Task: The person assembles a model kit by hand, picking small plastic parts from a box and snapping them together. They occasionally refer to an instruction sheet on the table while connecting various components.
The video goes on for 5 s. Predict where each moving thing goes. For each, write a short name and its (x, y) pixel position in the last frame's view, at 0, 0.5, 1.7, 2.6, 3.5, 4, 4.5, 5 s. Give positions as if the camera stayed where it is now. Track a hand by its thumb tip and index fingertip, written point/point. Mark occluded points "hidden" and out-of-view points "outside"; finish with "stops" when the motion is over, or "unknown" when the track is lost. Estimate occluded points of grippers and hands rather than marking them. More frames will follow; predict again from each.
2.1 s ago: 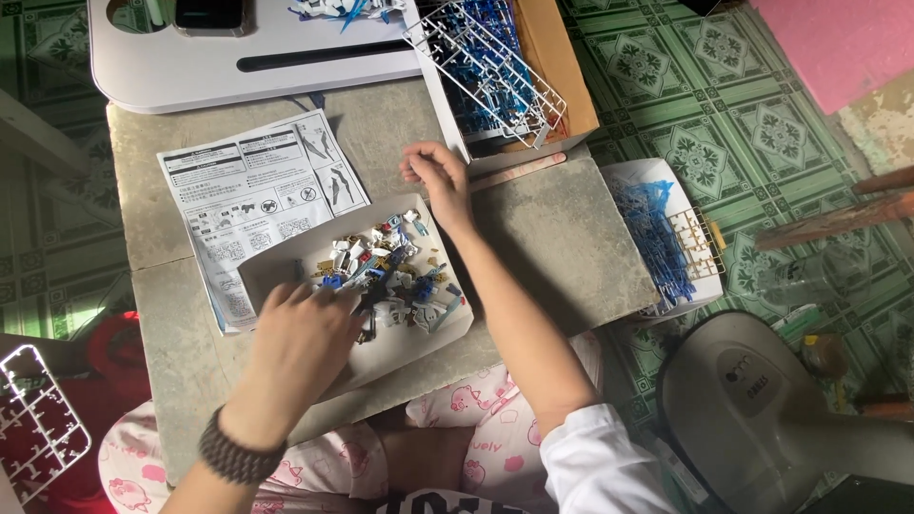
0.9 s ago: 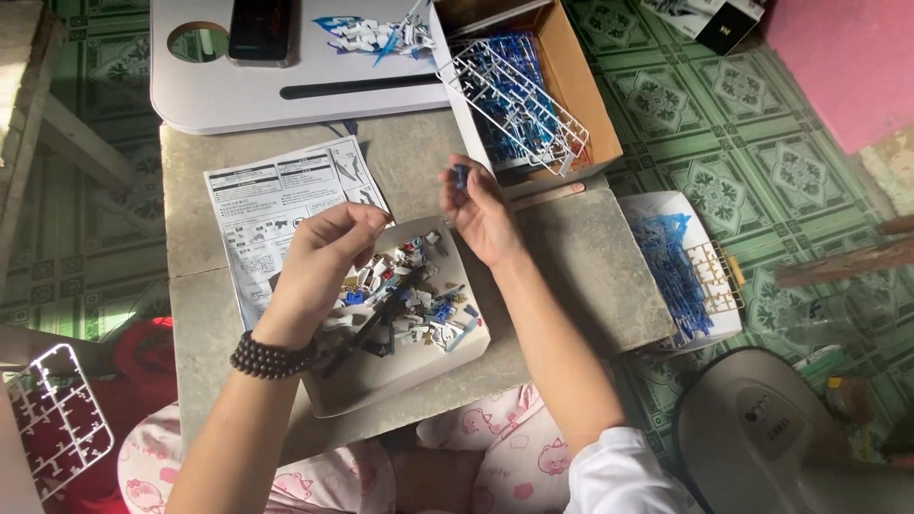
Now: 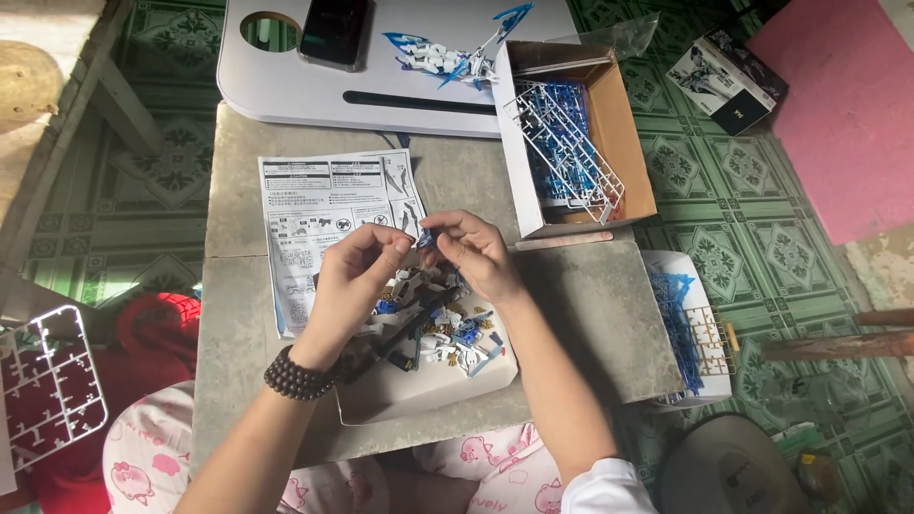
dark blue model part assembly: (426, 238) (423, 244) (434, 265) (433, 265) (428, 266) (421, 263) stops
left hand: (407, 244)/(411, 248) (418, 245)/(420, 243) (427, 271)/(439, 269) (428, 277)/(433, 277) (416, 264)/(408, 221) (425, 273)/(420, 231) (429, 274)/(423, 233) (422, 268)/(418, 231)
right hand: (439, 235)/(424, 221) (431, 239)/(415, 232) (435, 244)/(421, 249) (440, 244)/(422, 255) (438, 273)/(418, 253) (436, 271)/(417, 252) (432, 275)/(417, 256) (429, 276)/(413, 253)

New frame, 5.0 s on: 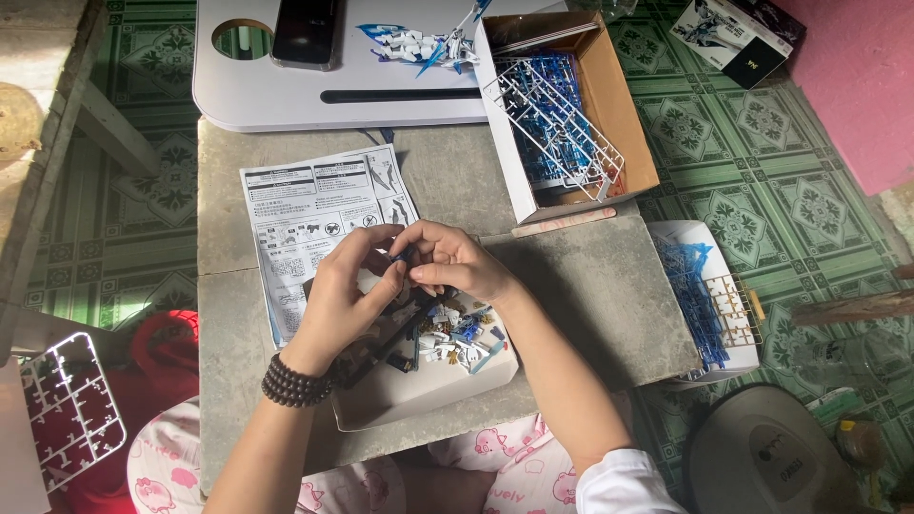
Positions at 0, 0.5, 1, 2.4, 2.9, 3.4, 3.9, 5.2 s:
dark blue model part assembly: (403, 257) (397, 241) (395, 241) (394, 247) (394, 244) (395, 243) (397, 245) (449, 192)
left hand: (401, 266)/(395, 228) (391, 256)/(385, 217) (394, 256)/(385, 230) (398, 262)/(391, 233) (399, 260)/(388, 228) (401, 260)/(391, 231) (401, 259)/(397, 229) (417, 334)/(404, 322)
right hand: (413, 273)/(395, 251) (407, 262)/(407, 227) (406, 253)/(404, 253) (408, 255)/(403, 250) (402, 257)/(399, 248) (407, 254)/(407, 249) (406, 255)/(406, 253) (450, 206)/(447, 178)

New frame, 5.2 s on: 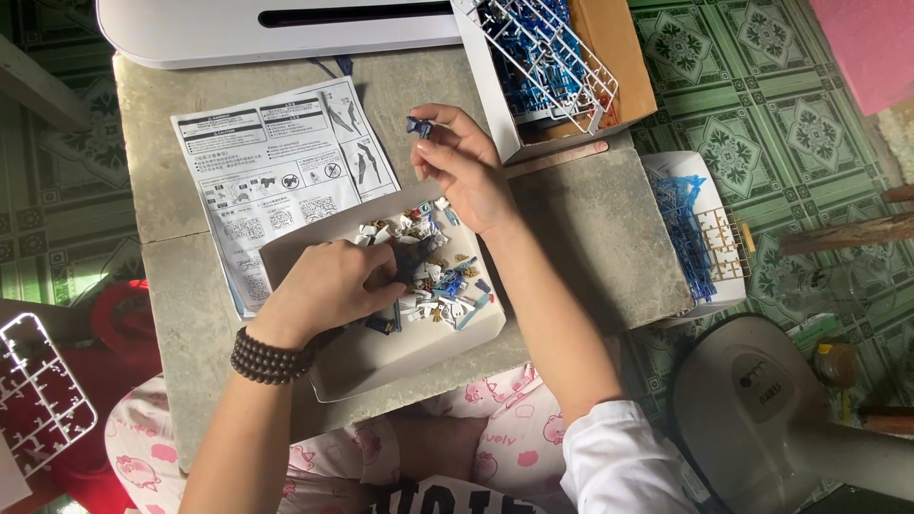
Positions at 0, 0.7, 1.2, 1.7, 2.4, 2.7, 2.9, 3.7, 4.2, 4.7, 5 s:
dark blue model part assembly: (420, 127) (418, 122) (418, 123) (416, 124) (417, 127) (420, 126) (421, 128) (418, 132) (389, 162) (384, 169) (383, 170)
black tweezers: hidden (340, 221) (318, 224) (376, 240) (373, 272) stops
left hand: (395, 292)/(380, 279) (337, 217)/(347, 218) (304, 201)/(316, 207) (372, 232)/(377, 243) (380, 246)/(337, 249) (403, 254)/(400, 252) (404, 255)/(395, 249) (410, 255)/(401, 247) (359, 198)/(347, 191) (360, 197)/(355, 188) (345, 187)/(347, 183)
right hand: (422, 144)/(416, 110) (423, 145)/(414, 112) (424, 147)/(413, 113) (423, 146)/(411, 114) (421, 141)/(411, 111) (424, 140)/(414, 110) (425, 142)/(415, 111) (421, 147)/(411, 115) (387, 183)/(384, 147) (384, 189)/(379, 155) (383, 190)/(376, 156)

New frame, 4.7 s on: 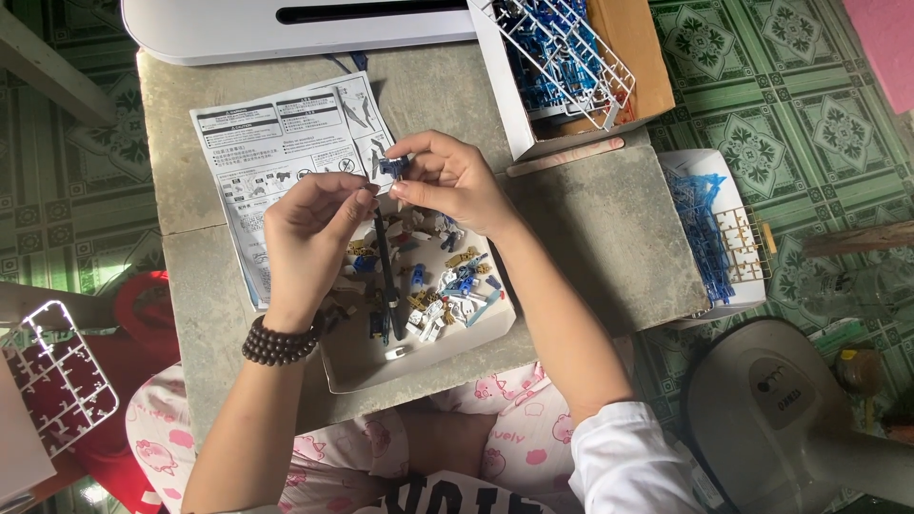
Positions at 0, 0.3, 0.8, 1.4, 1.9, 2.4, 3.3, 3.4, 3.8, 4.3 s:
dark blue model part assembly: (394, 167) (393, 168) (391, 173) (388, 179) (381, 182) (378, 185) (381, 195) (380, 195) (376, 191) (378, 185)
tiny plastic model piece: (373, 187) (360, 182) (344, 182) (359, 184) (362, 189) (362, 189) hidden hidden hidden hidden
left hand: (370, 195)/(365, 185) (355, 185)/(357, 181) (336, 182)/(343, 179) (348, 187)/(353, 188) (352, 191)/(354, 188) (352, 187)/(357, 188) (367, 198)/(370, 202) stops
right hand: (394, 188)/(389, 153) (393, 189)/(386, 154) (392, 195)/(385, 161) (389, 201)/(384, 166) (388, 202)/(380, 170) (389, 203)/(378, 174) (391, 185)/(381, 178) (390, 183)/(382, 168) (382, 210)/(378, 176) (386, 200)/(380, 156)

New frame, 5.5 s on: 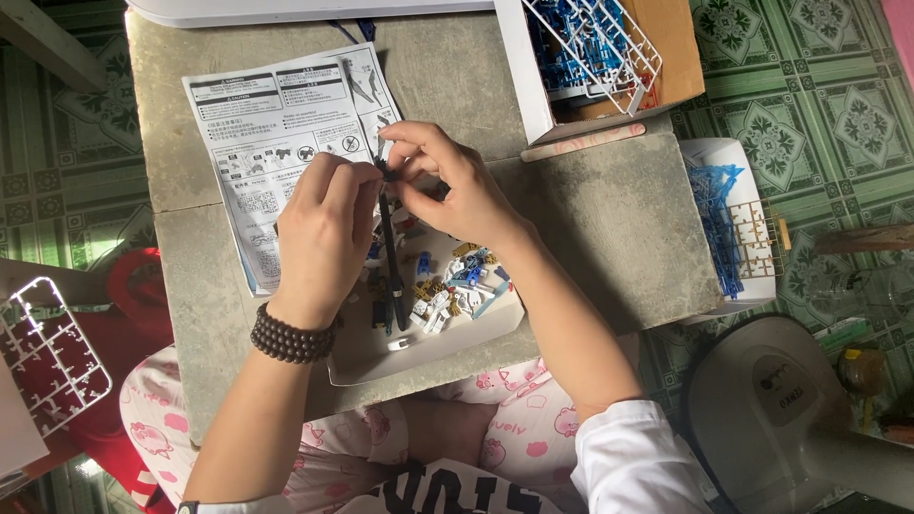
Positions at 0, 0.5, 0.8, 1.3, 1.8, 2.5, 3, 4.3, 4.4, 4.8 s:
left hand: (369, 175)/(375, 179) (371, 175)/(371, 180) (373, 175)/(370, 179) (376, 175)/(381, 178) (378, 179)/(385, 178) (378, 189)/(381, 180) (388, 192)/(355, 146) (384, 193)/(376, 173) (383, 193)/(375, 173) (376, 195)/(370, 173)
right hand: (399, 183)/(384, 130) (395, 180)/(383, 134) (396, 184)/(385, 133) (397, 186)/(392, 128) (400, 188)/(393, 131) (406, 195)/(400, 120) (403, 192)/(394, 127) (392, 184)/(384, 170) stops

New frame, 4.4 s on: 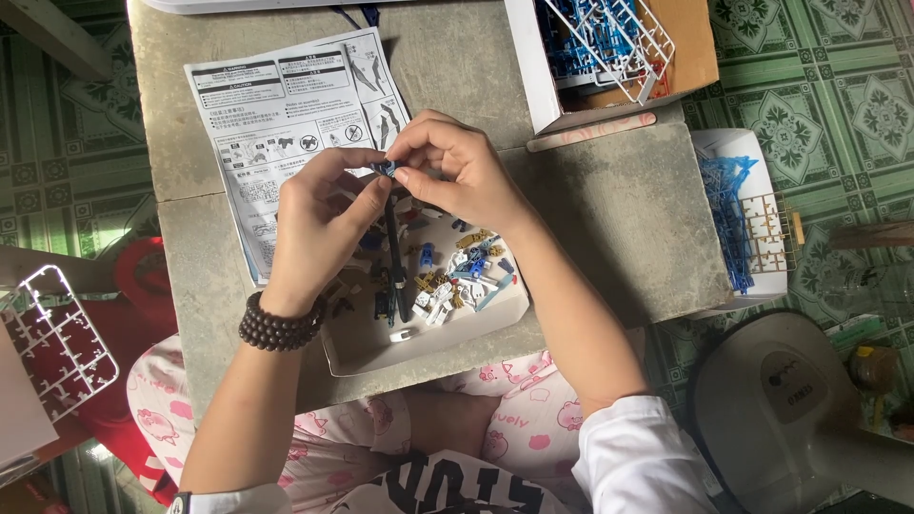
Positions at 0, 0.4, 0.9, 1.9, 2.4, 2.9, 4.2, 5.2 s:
dark blue model part assembly: (384, 167) (379, 168) (380, 171) (382, 171) (386, 173) (426, 109) (443, 99) (442, 96)
left hand: (387, 181)/(379, 160) (380, 183)/(375, 160) (383, 180)/(374, 162) (387, 179)/(376, 164) (386, 182)/(377, 172) (400, 198)/(398, 186) (409, 211)/(367, 234) (399, 270)/(429, 250)
right hand: (396, 172)/(390, 157) (395, 174)/(384, 157) (394, 175)/(389, 170) (397, 179)/(386, 178) (401, 179)/(391, 175) (437, 123)/(431, 120) (466, 100)/(451, 109) (463, 101)/(451, 109)

